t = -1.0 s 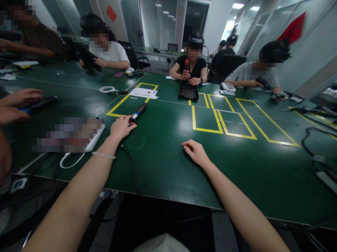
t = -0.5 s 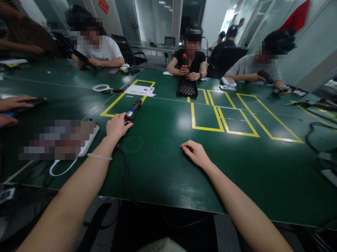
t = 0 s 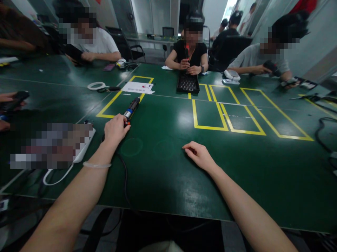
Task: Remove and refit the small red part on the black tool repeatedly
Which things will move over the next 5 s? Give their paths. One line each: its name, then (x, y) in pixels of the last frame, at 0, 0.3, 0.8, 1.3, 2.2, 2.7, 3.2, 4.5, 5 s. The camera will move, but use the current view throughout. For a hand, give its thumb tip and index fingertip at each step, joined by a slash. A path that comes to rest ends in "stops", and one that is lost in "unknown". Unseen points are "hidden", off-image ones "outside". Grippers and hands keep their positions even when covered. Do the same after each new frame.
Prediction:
black corded electric screwdriver: (129, 112) (129, 111) (130, 111) (130, 112) (130, 112) (130, 112) (130, 112) (136, 115) (167, 125)
small red part: hidden (127, 123) (127, 123) (143, 121) (182, 148) stops
left hand: (129, 126)/(125, 121) (129, 126)/(126, 121) (129, 125)/(126, 121) (144, 122)/(145, 120) (182, 147)/(180, 148) (183, 151)/(181, 147) (179, 146)/(178, 145) (143, 129)/(132, 123) (167, 143)/(160, 133)

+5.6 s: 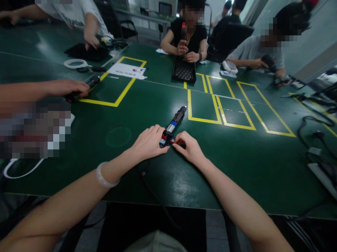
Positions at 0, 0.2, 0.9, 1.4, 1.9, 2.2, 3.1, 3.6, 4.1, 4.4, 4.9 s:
black corded electric screwdriver: (173, 125) (174, 126) (175, 126) (177, 127) (176, 125) (168, 118) (108, 96) stops
small red part: (172, 141) (172, 142) (171, 142) (171, 142) (170, 141) (161, 132) (108, 108) (108, 108) (106, 108) (105, 106) hidden
left hand: (168, 146)/(164, 135) (169, 147)/(166, 136) (169, 147)/(167, 134) (171, 146)/(168, 134) (169, 143)/(168, 130) (161, 135)/(160, 121) (112, 110)/(101, 101) (112, 112)/(104, 107) (111, 109)/(101, 106) (109, 108)/(99, 105) (109, 104)/(103, 101)

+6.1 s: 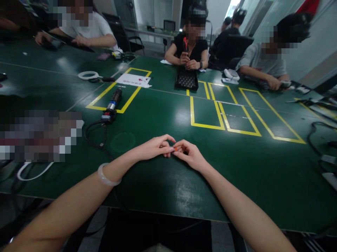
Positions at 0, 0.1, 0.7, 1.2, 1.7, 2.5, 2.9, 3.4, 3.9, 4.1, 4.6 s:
black corded electric screwdriver: (112, 105) (112, 105) (112, 105) (112, 105) (112, 105) (113, 104) (113, 103) (141, 111) (172, 128) (177, 132) (178, 133)
left hand: (175, 150)/(176, 145) (175, 149)/(174, 148) (174, 153)/(172, 150) (173, 149)/(171, 151) (172, 147)/(171, 148) (118, 115)/(103, 106) (119, 117)/(108, 112) (142, 126)/(135, 116) (167, 146)/(165, 133) (172, 151)/(171, 137) (173, 152)/(172, 138)

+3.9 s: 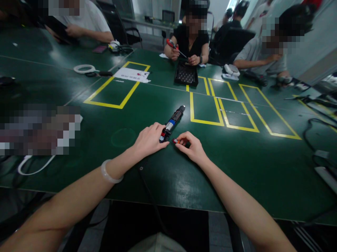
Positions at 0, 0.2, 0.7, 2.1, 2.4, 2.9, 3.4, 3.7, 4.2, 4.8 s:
black corded electric screwdriver: (172, 123) (177, 127) (178, 129) (147, 105) (120, 99) stops
small red part: (175, 141) (174, 142) (173, 142) hidden hidden (120, 110) (138, 114) (172, 141) (174, 143) (175, 143)
left hand: (167, 142)/(164, 128) (171, 146)/(171, 133) (173, 147)/(172, 134) (145, 119)/(139, 109) (123, 110)/(113, 105) (123, 111)/(114, 108) (138, 110)/(140, 109) (174, 138)/(178, 130) (173, 138)/(174, 144) (175, 146)/(173, 144)

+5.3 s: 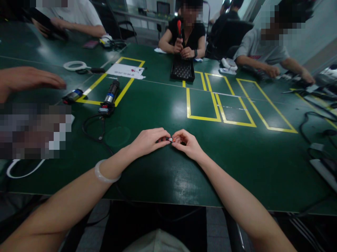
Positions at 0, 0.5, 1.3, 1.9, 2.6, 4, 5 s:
black corded electric screwdriver: (110, 97) (110, 97) (110, 97) (112, 97) (160, 114) (176, 124) (124, 100)
small red part: (171, 139) (172, 140) (172, 141) (171, 140) (172, 138) (169, 139) (120, 112)
left hand: (169, 142)/(169, 140) (169, 143)/(169, 142) (141, 115)/(140, 110) (119, 113)/(105, 107) (157, 133)/(153, 119) (171, 141)/(170, 127) (124, 114)/(115, 103)

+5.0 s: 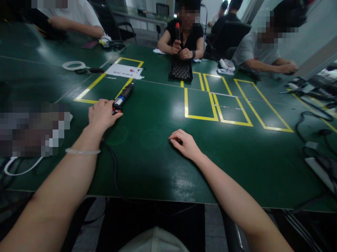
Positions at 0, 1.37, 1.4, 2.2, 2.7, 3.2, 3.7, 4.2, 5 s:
black corded electric screwdriver: (122, 99) (109, 97) (109, 97) (109, 97) (109, 97) (109, 97) (109, 97) (109, 97) (116, 99)
small red part: (118, 111) (129, 110) (135, 113) (168, 138) stops
left hand: (122, 113)/(113, 103) (128, 106)/(129, 105) (134, 108)/(135, 108) (168, 140)/(166, 143) (167, 141)/(166, 139) (166, 141)/(165, 138) (156, 124)/(154, 122) (112, 111)/(100, 106) (118, 115)/(111, 106)

